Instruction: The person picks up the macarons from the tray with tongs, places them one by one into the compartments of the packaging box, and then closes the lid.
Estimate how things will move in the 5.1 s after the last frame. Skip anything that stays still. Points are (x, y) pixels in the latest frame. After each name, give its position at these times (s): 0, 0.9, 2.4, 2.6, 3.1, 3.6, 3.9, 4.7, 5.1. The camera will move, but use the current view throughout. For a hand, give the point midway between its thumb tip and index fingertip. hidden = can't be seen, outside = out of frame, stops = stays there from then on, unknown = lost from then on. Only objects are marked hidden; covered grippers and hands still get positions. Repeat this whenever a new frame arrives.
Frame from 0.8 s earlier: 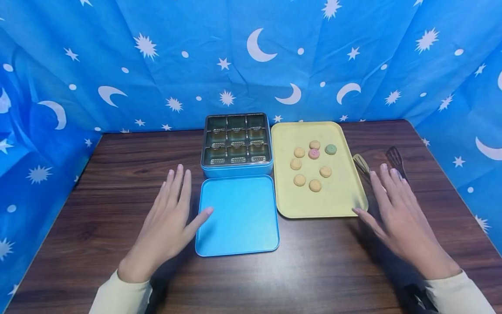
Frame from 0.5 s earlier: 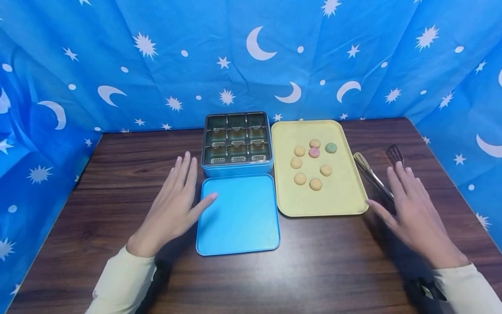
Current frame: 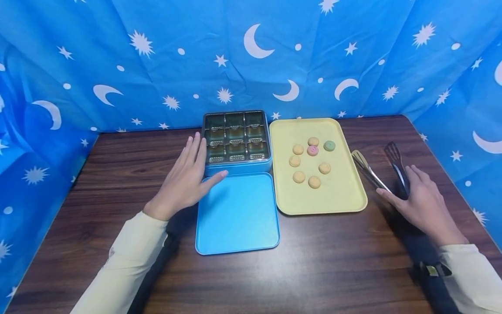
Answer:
metal tongs: (388, 178) (386, 175) (382, 173) (373, 173) (357, 173) (350, 175) stops
right hand: (379, 176) (368, 175) (369, 177) (361, 176) (347, 178) (340, 178) stops

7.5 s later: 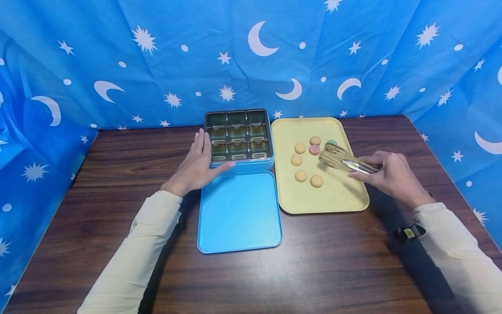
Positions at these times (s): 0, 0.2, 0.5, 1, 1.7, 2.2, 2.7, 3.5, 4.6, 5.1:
metal tongs: (351, 162) (348, 157) (342, 153) (327, 145) (299, 141) (286, 145) (284, 145) (314, 153) (340, 180) (341, 182)
yellow macaron: (325, 156) (323, 151) (316, 148) (303, 141) (276, 140) (264, 143) (260, 155) stops
right hand: (341, 168) (337, 163) (333, 157) (318, 150) (290, 147) (279, 149) (278, 150) (307, 158) (331, 185) (331, 187)

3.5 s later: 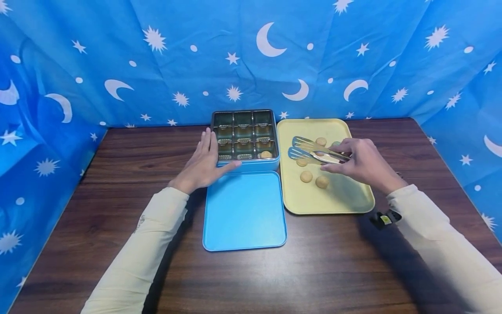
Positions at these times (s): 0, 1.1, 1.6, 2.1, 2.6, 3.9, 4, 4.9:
metal tongs: (320, 154) (346, 181) (347, 184) (346, 185) (346, 185) (344, 167) (342, 166) (320, 151)
yellow macaron: (322, 182) (322, 182) (322, 182) (322, 180) (322, 180) (320, 163) (318, 161) (298, 148)
right hand: (313, 158) (337, 186) (337, 188) (336, 189) (336, 189) (335, 172) (333, 171) (313, 157)

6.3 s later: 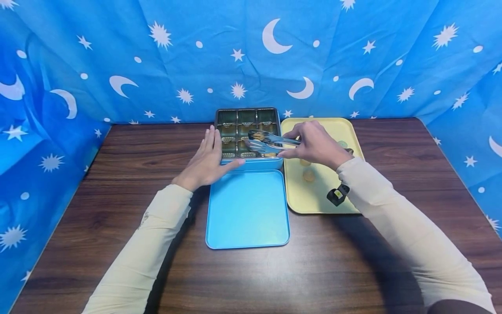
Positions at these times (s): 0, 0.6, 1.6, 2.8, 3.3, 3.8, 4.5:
metal tongs: (277, 144) (269, 144) (315, 153) (333, 175) (332, 177) (333, 178) (334, 174)
yellow macaron: (256, 142) (248, 154) stops
right hand: (269, 147) (263, 148) (307, 157) (326, 180) (324, 182) (325, 183) (327, 178)

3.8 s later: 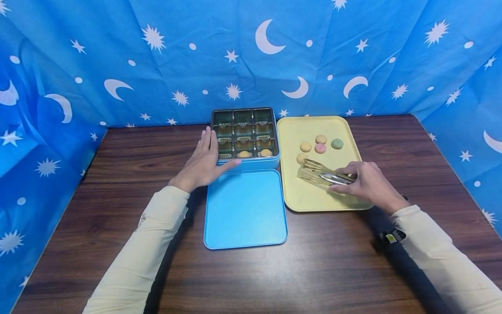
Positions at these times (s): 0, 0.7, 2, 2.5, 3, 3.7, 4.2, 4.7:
metal tongs: (329, 176) (330, 172) (325, 152) (315, 145) (299, 143) (273, 142) (260, 142) (250, 144)
yellow macaron: (306, 173) (307, 168) (302, 149) (293, 144) (277, 142) (252, 142) (240, 143) (231, 144)
right hand: (321, 181) (323, 177) (317, 157) (308, 151) (292, 148) (266, 146) (254, 147) (244, 146)

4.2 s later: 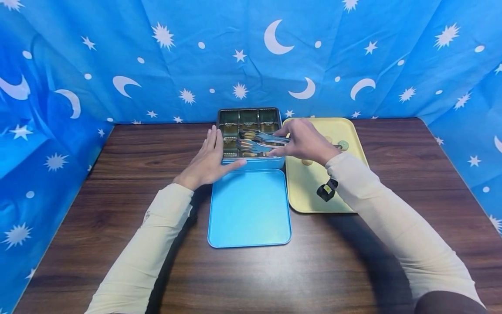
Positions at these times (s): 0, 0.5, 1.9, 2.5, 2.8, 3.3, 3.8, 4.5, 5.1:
metal tongs: (266, 142) (256, 143) (266, 138) (311, 139) (322, 145) (330, 156) stops
yellow macaron: (246, 142) (237, 143) (229, 155) stops
right hand: (260, 146) (250, 146) (259, 142) (303, 144) (314, 151) (322, 160) (321, 164) stops

